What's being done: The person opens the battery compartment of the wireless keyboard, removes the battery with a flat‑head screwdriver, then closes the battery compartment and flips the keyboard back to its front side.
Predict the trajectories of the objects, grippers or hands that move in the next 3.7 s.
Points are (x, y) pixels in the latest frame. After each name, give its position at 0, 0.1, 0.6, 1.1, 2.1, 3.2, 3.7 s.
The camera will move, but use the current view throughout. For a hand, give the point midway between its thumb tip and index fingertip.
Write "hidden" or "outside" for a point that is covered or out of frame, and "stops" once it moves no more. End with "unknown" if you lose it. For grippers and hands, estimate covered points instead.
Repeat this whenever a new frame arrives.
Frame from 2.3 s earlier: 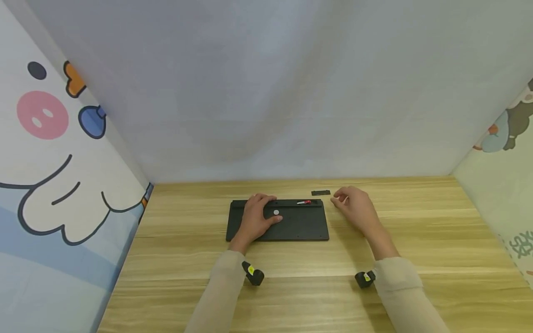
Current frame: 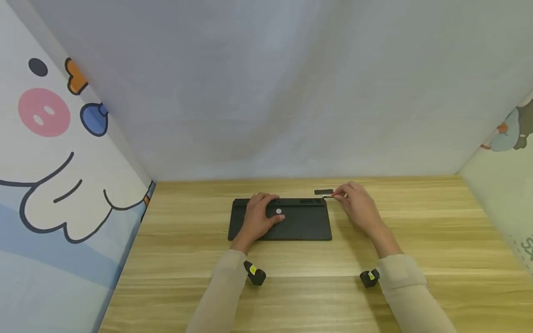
small red and silver battery: (328, 196) (330, 197) (340, 199) (341, 204) (340, 207) stops
right hand: (327, 194) (329, 195) (337, 197) (339, 200) (338, 205) (330, 194) (321, 192)

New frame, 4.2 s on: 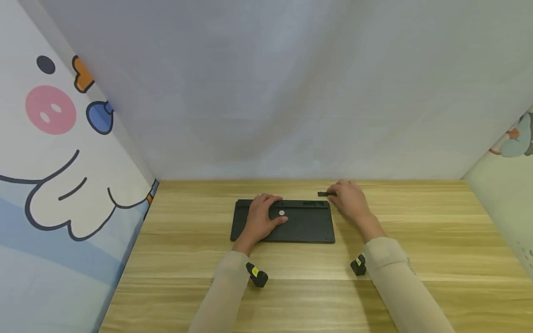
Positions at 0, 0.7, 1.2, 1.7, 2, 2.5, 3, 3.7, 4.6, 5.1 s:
black battery cover: hidden (325, 194) (325, 193) (321, 194) (317, 198) (311, 202) stops

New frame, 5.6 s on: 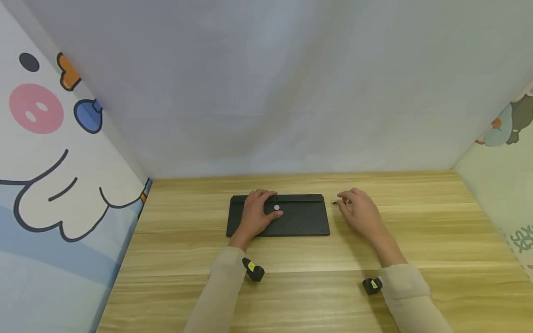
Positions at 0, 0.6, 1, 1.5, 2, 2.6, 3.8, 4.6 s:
black wireless keyboard: (278, 216) (278, 216) (278, 216) (278, 216) (278, 216) (278, 216) (281, 212) (287, 198)
left hand: (276, 200) (276, 200) (276, 200) (279, 199) (301, 201) (315, 210) (317, 200) (314, 183)
right hand: (331, 197) (347, 203) (352, 206) stops

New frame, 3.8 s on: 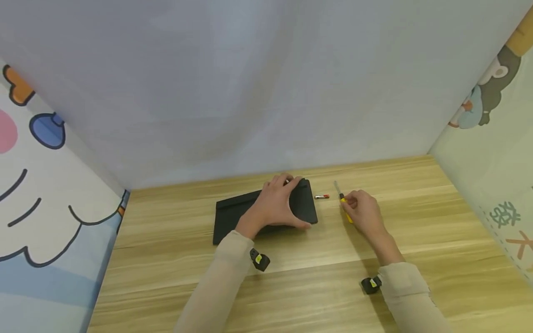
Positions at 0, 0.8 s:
black wireless keyboard: (265, 213) (268, 198)
left hand: (301, 197) (296, 181)

